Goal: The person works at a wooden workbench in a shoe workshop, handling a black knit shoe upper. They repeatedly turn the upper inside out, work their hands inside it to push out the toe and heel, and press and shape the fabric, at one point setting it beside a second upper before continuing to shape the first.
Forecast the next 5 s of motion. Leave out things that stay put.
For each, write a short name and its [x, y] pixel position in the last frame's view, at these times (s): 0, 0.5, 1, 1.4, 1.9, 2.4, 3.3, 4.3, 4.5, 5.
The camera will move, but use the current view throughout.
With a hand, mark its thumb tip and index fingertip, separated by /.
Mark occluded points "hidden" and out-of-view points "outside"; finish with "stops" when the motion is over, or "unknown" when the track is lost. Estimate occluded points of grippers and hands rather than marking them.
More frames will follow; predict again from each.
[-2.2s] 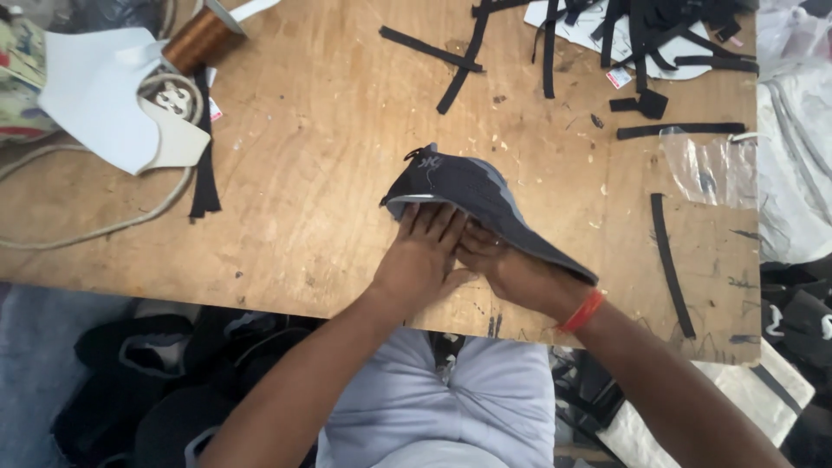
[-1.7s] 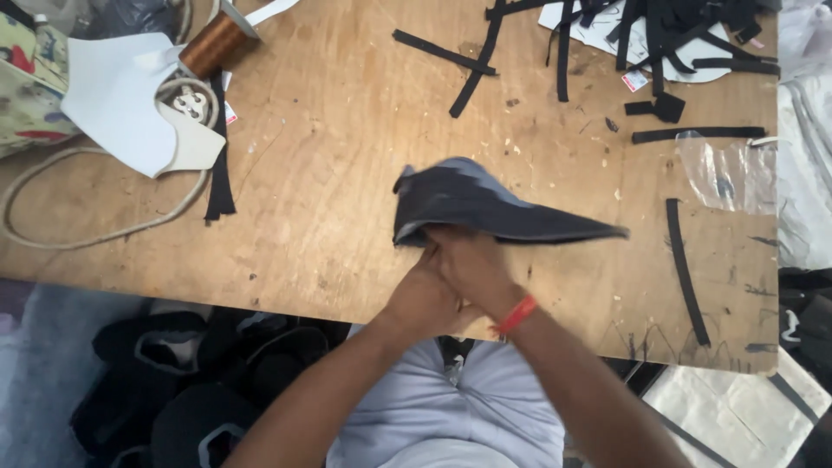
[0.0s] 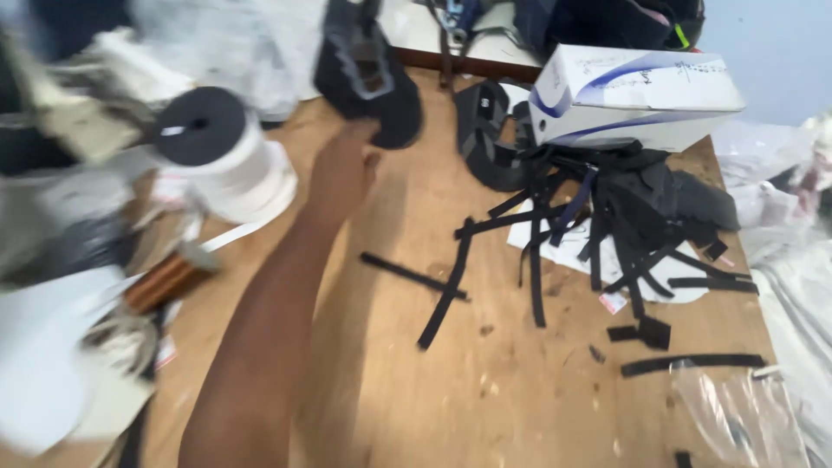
black knit shoe upper with grey trim: [367, 73] [392, 88] outside outside outside outside outside [473, 467] [514, 433] [511, 428]
left hand: [374, 155]/[372, 125] [416, 112]/[397, 78] outside outside outside outside outside/[470, 455] outside/[494, 465] stops

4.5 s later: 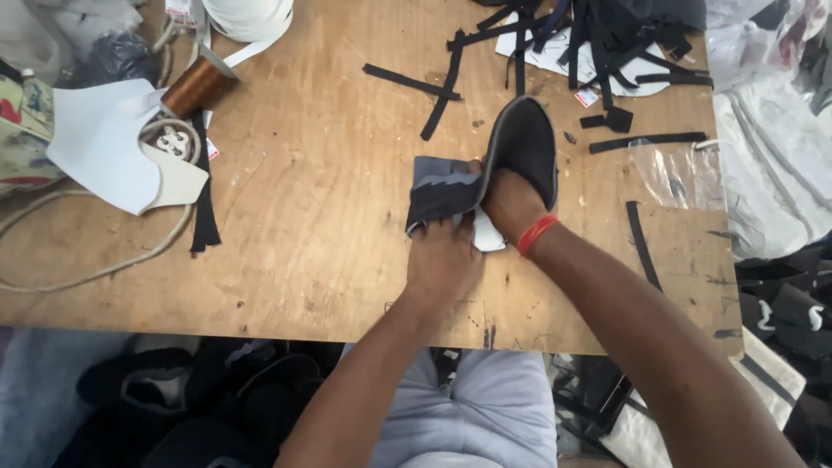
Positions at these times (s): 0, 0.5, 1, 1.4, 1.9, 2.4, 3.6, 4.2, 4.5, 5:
black knit shoe upper with grey trim: [491, 172] [491, 164] [497, 165] [475, 209] [468, 226] [483, 216] [462, 220] [453, 227] [462, 240] [454, 229]
left hand: [476, 247]/[465, 212] [478, 247]/[468, 215] [475, 251]/[467, 220] [466, 252]/[460, 222] [477, 241]/[479, 209] [478, 244]/[479, 220] [448, 259]/[457, 223] [430, 254]/[443, 227] [456, 257]/[478, 222] [424, 297]/[424, 298]
right hand: [483, 193]/[479, 174] [473, 188]/[469, 178] [457, 195]/[462, 181] [469, 234]/[455, 211] [474, 243]/[461, 214] [471, 241]/[477, 233] [481, 259]/[468, 219] [477, 266]/[464, 230] [482, 267]/[461, 230] [479, 247]/[473, 244]

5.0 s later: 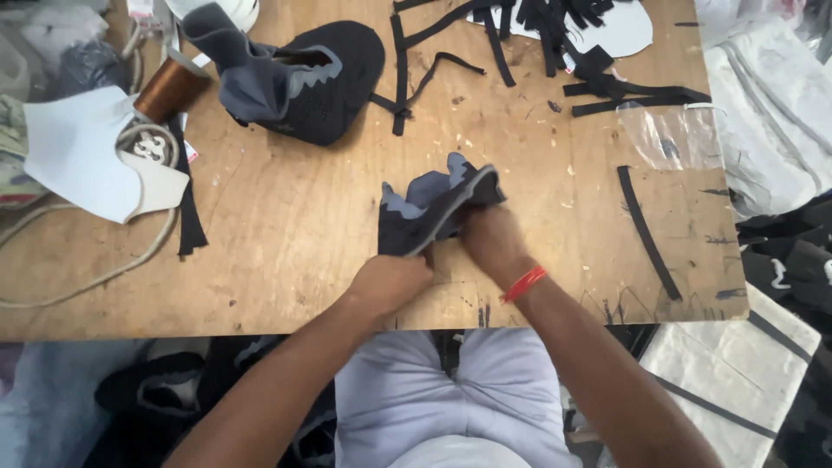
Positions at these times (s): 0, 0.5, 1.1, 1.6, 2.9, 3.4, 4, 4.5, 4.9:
black knit shoe upper with grey trim: [435, 208] [459, 197] [376, 213] [386, 218] [391, 204] [396, 207] [402, 219] [396, 213] [411, 222]
left hand: [411, 279]/[411, 280] [436, 258]/[442, 244] [385, 228]/[395, 206] [403, 235]/[414, 201] [427, 201]/[429, 180] [403, 239]/[405, 217] [407, 261]/[398, 215] [397, 249]/[393, 215] [428, 286]/[425, 264]
right hand: [463, 224]/[457, 221] [450, 212]/[437, 189] [422, 221]/[421, 208] [439, 235]/[423, 221] [437, 232]/[436, 224] [431, 244]/[433, 231] [419, 281]/[417, 230] [426, 267]/[413, 229] [425, 253]/[408, 228]

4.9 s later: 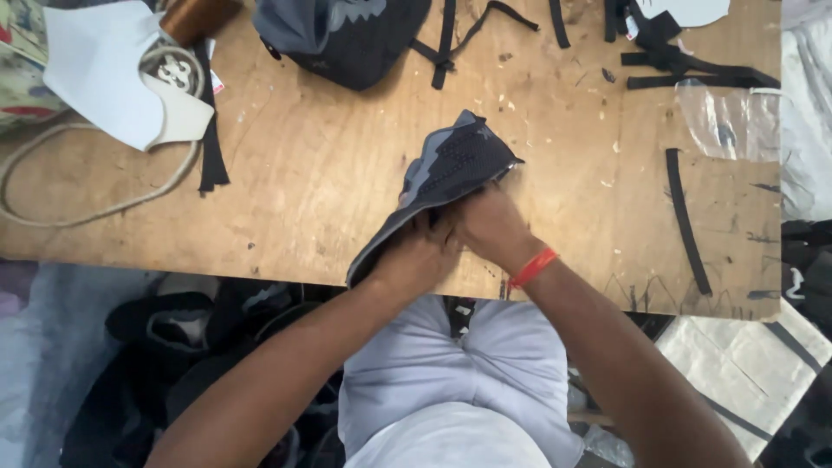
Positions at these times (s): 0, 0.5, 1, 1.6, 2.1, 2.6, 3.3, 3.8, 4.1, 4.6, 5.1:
black knit shoe upper with grey trim: [439, 182] [431, 176] [391, 189] [495, 166] [504, 165] [500, 165] [502, 171] [498, 169] [495, 172] [501, 178] [512, 176]
left hand: [449, 251]/[449, 227] [457, 247]/[456, 214] [451, 239]/[450, 216] [463, 220]/[464, 168] [485, 211]/[471, 166] [459, 184]/[453, 175] [455, 208]/[448, 204] [460, 220]/[457, 191] [463, 226]/[458, 187] [481, 247]/[463, 186] [481, 273]/[474, 203]
right hand: [451, 215]/[436, 188] [458, 215]/[438, 196] [453, 147]/[442, 120] [484, 202]/[463, 173] [497, 177]/[485, 165] [465, 187]/[481, 160] [487, 178]/[487, 155] [491, 182]/[481, 165] [504, 197]/[490, 181] [503, 231]/[477, 210] [501, 190]/[495, 173]

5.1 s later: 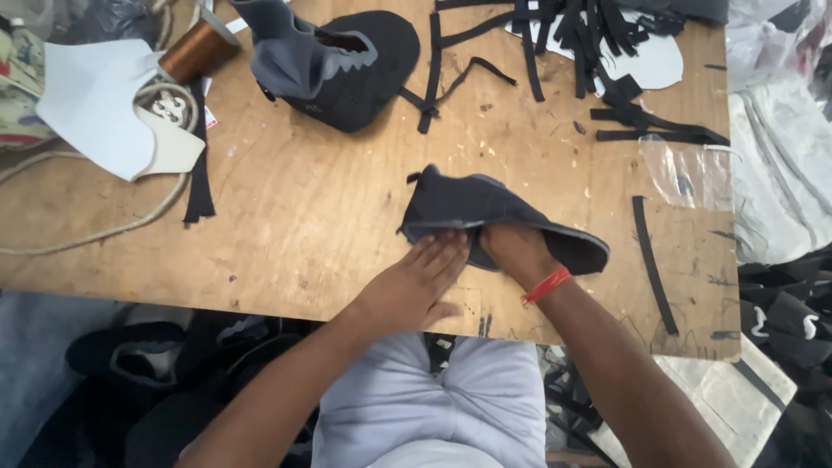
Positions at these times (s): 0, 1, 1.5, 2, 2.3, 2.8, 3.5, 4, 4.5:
black knit shoe upper with grey trim: [491, 214] [460, 226] hidden hidden hidden hidden hidden hidden hidden
black knit shoe upper with grey lining: [333, 68] [333, 68] [333, 68] [335, 53] [293, 37] [455, 316] [435, 315] [414, 289] [292, 157]
left hand: [463, 308]/[456, 240] [416, 289]/[396, 227] [295, 427]/[253, 380] unknown
right hand: [481, 227]/[475, 211] [474, 275]/[471, 221] [409, 268]/[396, 268] [285, 48]/[283, 23] [330, 48]/[326, 3] [635, 344]/[540, 246] [616, 339]/[523, 279] [525, 314]/[516, 247] [496, 306]/[510, 276]

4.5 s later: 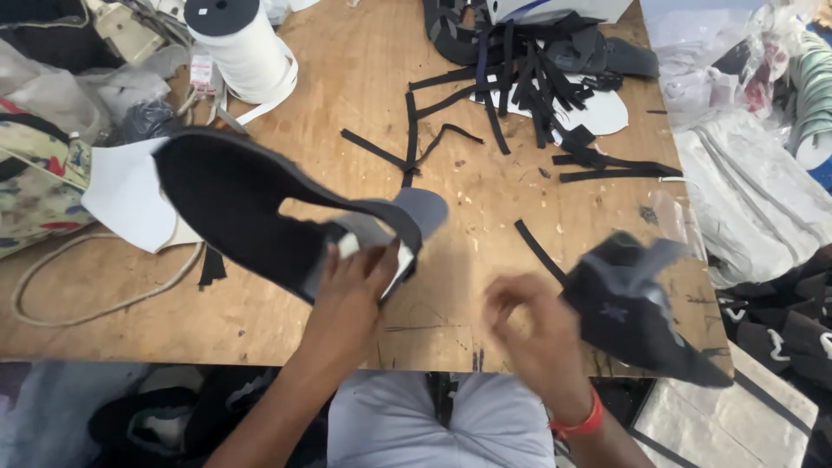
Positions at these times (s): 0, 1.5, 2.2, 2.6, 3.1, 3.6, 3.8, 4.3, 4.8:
black knit shoe upper with grey lining: [296, 218] [435, 233] [413, 246] [436, 223] [424, 262] [438, 263] [444, 252] [409, 225] [417, 257]
left hand: [378, 301]/[396, 248] [413, 282]/[415, 269] [444, 296]/[429, 266] [440, 290]/[428, 262] [438, 285]/[433, 256] [447, 295]/[449, 261] [445, 286]/[446, 259] [398, 270]/[404, 248] [417, 311]/[418, 273]
right hand: [477, 326]/[485, 298] [435, 280]/[440, 260] [419, 276]/[415, 266] [427, 243]/[428, 235] [429, 279]/[417, 251] [441, 290]/[431, 261] [442, 282]/[436, 260] [452, 297]/[425, 260] [441, 293]/[423, 265]

